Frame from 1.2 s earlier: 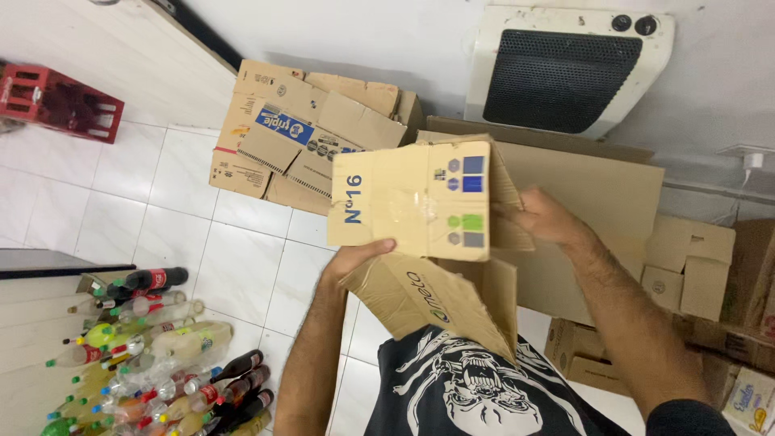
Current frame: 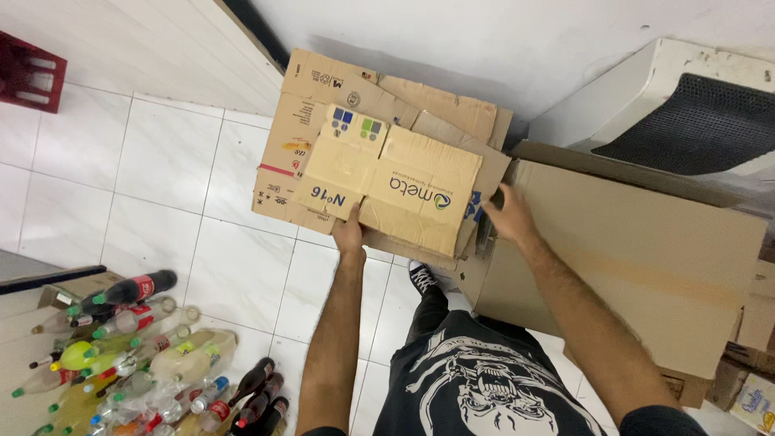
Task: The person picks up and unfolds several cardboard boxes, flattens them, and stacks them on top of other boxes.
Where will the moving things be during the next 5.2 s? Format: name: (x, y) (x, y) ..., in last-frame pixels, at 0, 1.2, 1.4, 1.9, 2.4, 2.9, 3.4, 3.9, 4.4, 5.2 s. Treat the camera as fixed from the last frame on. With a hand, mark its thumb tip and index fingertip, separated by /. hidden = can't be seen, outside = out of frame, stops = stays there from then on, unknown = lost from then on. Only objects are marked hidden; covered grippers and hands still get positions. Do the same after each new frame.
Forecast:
yellowish Meta N°16 cardboard box: (390, 179) (383, 155) stops
small cardboard box with red Triple stripe: (758, 305) (758, 305) (758, 305) (758, 305) (758, 305) (758, 305) (739, 300) outside outside outside
left hand: (356, 198)/(349, 202) (488, 242)/(477, 242) (571, 283)/(557, 278) (758, 435)/(740, 419) outside (732, 343)/(725, 313) (691, 318)/(699, 303) (759, 348)/(747, 340) outside outside
right hand: (482, 202)/(501, 185) (498, 242)/(499, 214) (572, 281)/(579, 252) outside outside outside/(770, 369) (773, 390)/(760, 377) outside outside outside

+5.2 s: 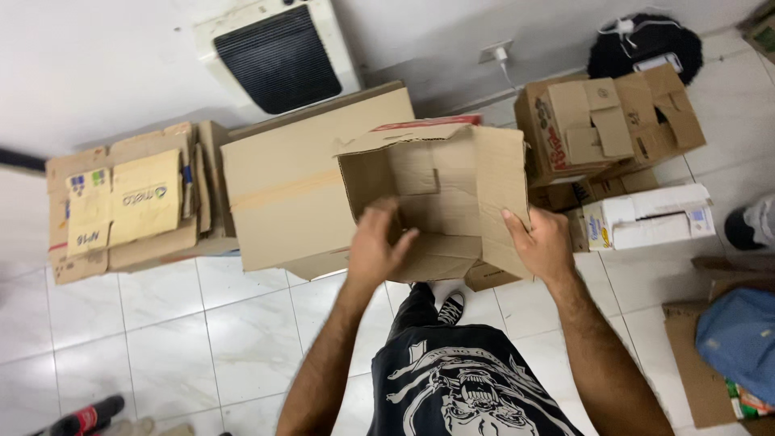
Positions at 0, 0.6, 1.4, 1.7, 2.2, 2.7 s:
small cardboard box with red Triple stripe: (434, 196) (300, 248) (208, 283) (171, 281) (189, 240) (172, 219)
left hand: (417, 231)/(399, 202) (322, 258)/(309, 241) (185, 286)/(225, 284) (139, 285)/(192, 272) (160, 274)/(185, 267) (87, 313)/(110, 268)
right hand: (507, 209)/(524, 233) (371, 271)/(384, 285) (227, 243)/(204, 213) (214, 259)/(183, 212) (229, 154)/(232, 158) (209, 158)/(205, 167)

